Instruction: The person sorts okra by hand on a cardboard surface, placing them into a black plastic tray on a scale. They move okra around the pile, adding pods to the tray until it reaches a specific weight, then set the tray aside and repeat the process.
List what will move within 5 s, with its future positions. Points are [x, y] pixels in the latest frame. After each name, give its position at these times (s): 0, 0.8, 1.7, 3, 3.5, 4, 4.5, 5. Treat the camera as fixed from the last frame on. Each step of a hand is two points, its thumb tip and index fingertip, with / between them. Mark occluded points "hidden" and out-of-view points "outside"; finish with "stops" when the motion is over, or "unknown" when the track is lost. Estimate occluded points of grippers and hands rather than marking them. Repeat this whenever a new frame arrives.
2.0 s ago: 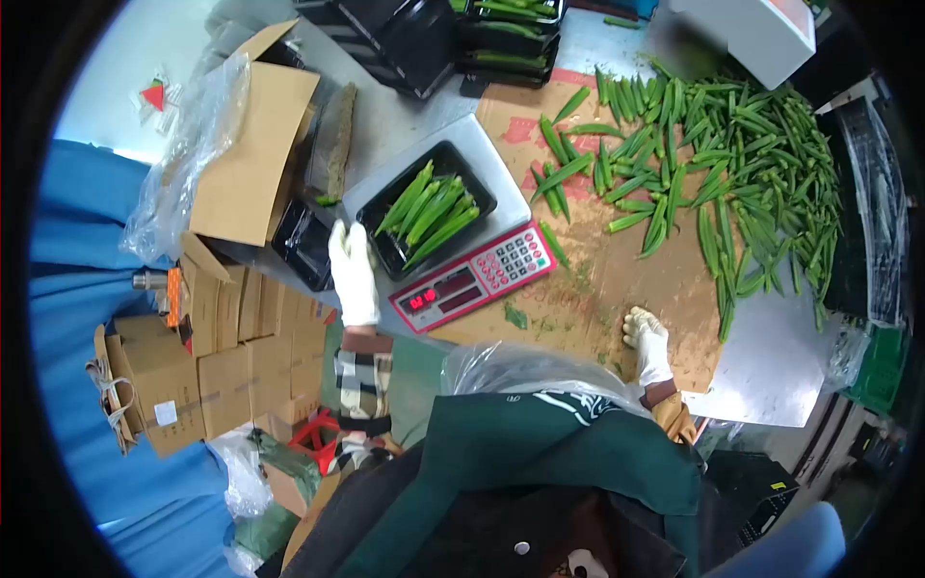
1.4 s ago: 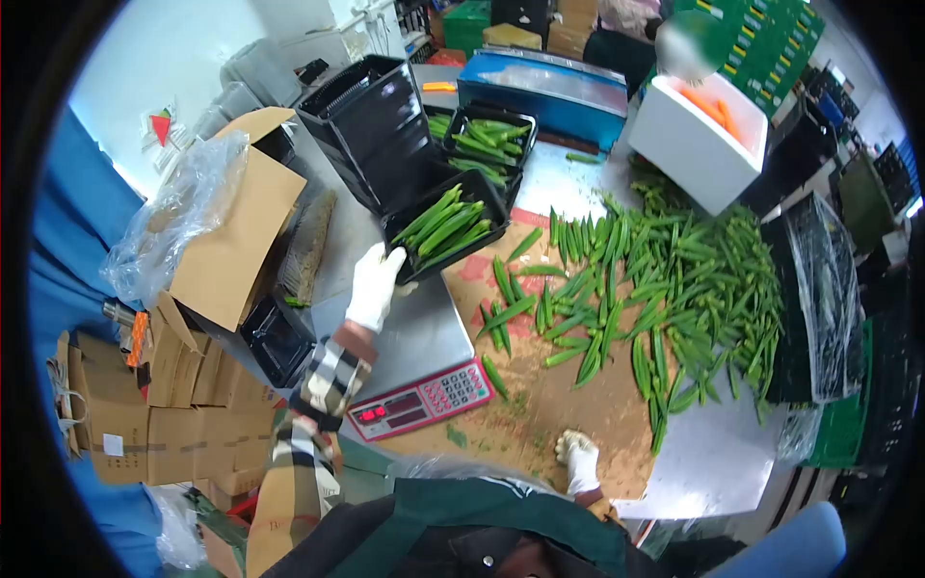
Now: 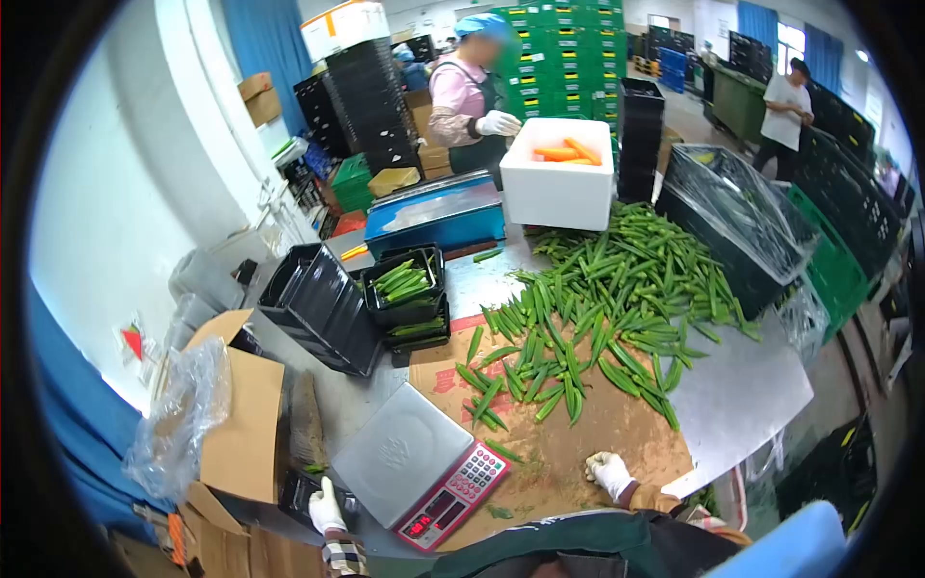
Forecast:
black plastic tray: [306, 496] [310, 498] [423, 440] stops
pile of loose okra: [614, 282] [614, 282] [614, 282] [619, 291] [607, 309] [582, 329] stops
left hand: [325, 478]/[329, 495] [323, 487]/[315, 484] [570, 480]/[570, 452] [581, 440]/[577, 417] [576, 448]/[573, 422] [559, 408]/[530, 379] [577, 485]/[570, 444] [542, 506]/[530, 476]
right hand: [587, 461]/[586, 465] [589, 462]/[585, 464] [592, 465]/[587, 465] [676, 279]/[689, 293] [625, 296]/[630, 300] [558, 420]/[539, 392] [589, 490]/[573, 456] [613, 497]/[613, 466]

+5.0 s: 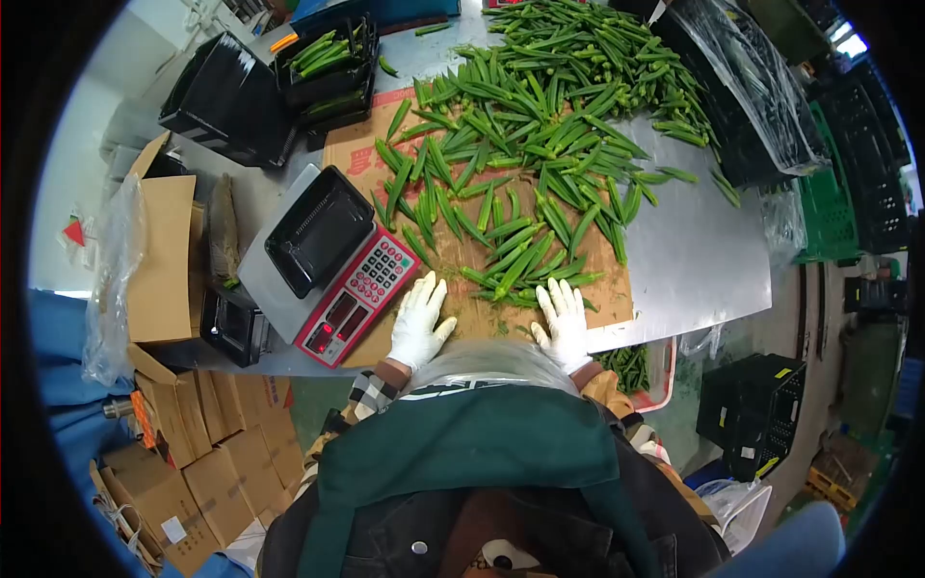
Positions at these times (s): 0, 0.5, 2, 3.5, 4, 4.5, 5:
bunch of okra pods: hidden hidden [433, 287] [476, 271] [504, 275] [491, 290] [508, 281]
left hand: [452, 321]/[441, 281] [460, 299]/[459, 275] [457, 294]/[452, 296] [492, 291]/[484, 282] [513, 295]/[516, 283] [489, 303]/[488, 282] [496, 288]/[501, 276]
right hand: [535, 326]/[540, 287] [545, 327]/[549, 298] [536, 267]/[543, 253] [611, 337]/[619, 328] [619, 381]/[619, 363] [580, 304]/[586, 284] [570, 310]/[575, 290]

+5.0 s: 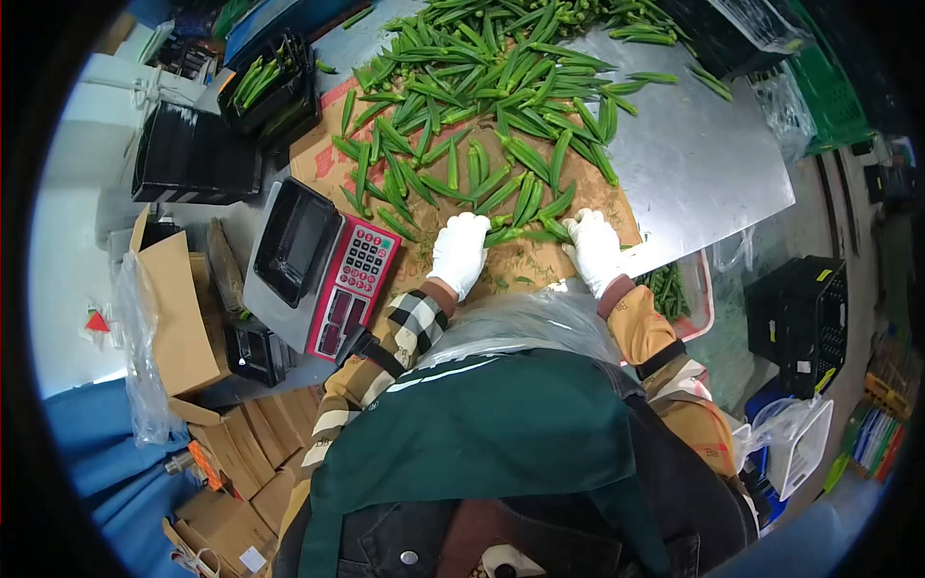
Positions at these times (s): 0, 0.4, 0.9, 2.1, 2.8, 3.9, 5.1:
bunch of okra pods: [491, 234] [474, 257] [475, 267] [489, 273] [485, 273] [445, 147] [403, 220]
left hand: [482, 245]/[483, 230] [468, 272]/[463, 261] [468, 279]/[461, 262] [478, 281]/[477, 265] [476, 283]/[474, 264] [444, 160]/[430, 143] [350, 201]/[394, 191]
right hand: [568, 248]/[567, 225] [571, 185]/[575, 170] [535, 183]/[535, 161] [514, 201]/[506, 189] [535, 198]/[535, 189] [537, 150]/[554, 133] [408, 199]/[401, 195]

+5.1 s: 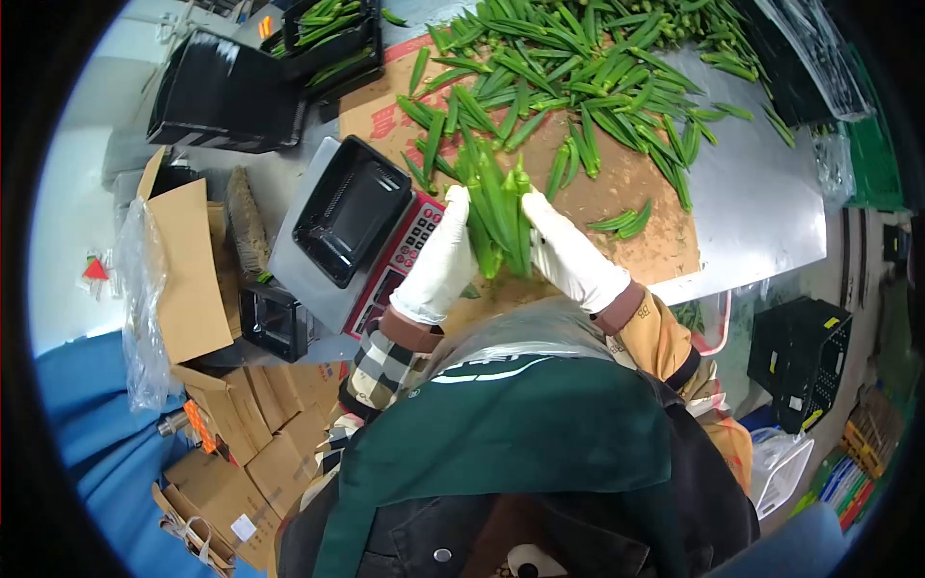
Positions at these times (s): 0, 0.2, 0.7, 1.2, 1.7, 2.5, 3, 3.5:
black plastic tray: [353, 210] [353, 210] [353, 210] [353, 210] [351, 192] outside outside outside
bunch of okra pods: [497, 214] [386, 205] [345, 211] [345, 211] [349, 192] outside outside outside
left hand: [454, 186]/[499, 181] [340, 186]/[384, 178] [237, 259]/[263, 240] [258, 282]/[279, 266] [328, 245]/[340, 251] [411, 20]/[404, 21] [408, 15]/outside [448, 11]/outside
right hand: [523, 198]/[501, 186] [378, 202]/[384, 175] [530, 233]/[525, 227] [544, 265]/[543, 264] [545, 263]/[544, 266] [548, 266]/[548, 271] [548, 259]/[550, 269] [546, 248]/[544, 258]

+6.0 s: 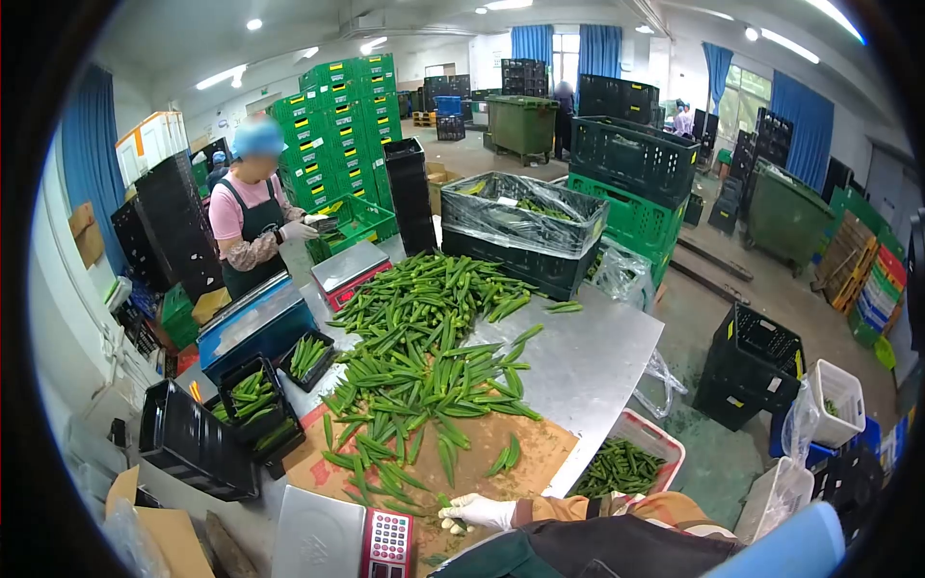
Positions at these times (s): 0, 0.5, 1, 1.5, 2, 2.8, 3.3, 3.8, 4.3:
black plastic tray: hidden hidden outside [343, 553] [312, 549] stops
single okra pod: hidden hidden [447, 508] [350, 564] [325, 545] stops

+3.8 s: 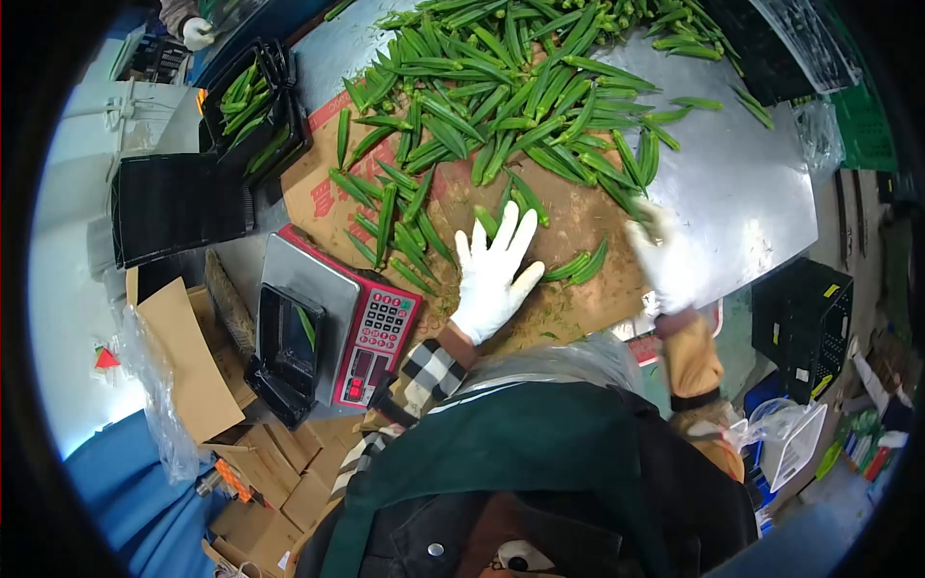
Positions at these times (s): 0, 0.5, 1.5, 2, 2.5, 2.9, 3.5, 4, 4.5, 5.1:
bunch of okra pods: hidden [396, 204] [462, 183] [517, 235] [483, 263] [405, 243] [472, 217] [421, 209] [400, 206] [468, 282]
left hand: [537, 267]/[532, 217] [404, 219]/[393, 212] [464, 193]/[449, 185] [515, 241]/[510, 218] [493, 278]/[468, 266] [427, 251]/[414, 243] [459, 225]/[454, 213] [433, 221]/[409, 209] [419, 223]/[388, 211] [416, 264]/[465, 248]
right hand: [633, 228]/[640, 206] [614, 285]/[617, 259] [591, 275]/[591, 250] [601, 280]/[604, 260] [581, 237]/[590, 229] [543, 226]/[549, 202] [499, 238]/[520, 204] [535, 235]/[553, 207] [481, 224]/[497, 190] [492, 288]/[477, 251]

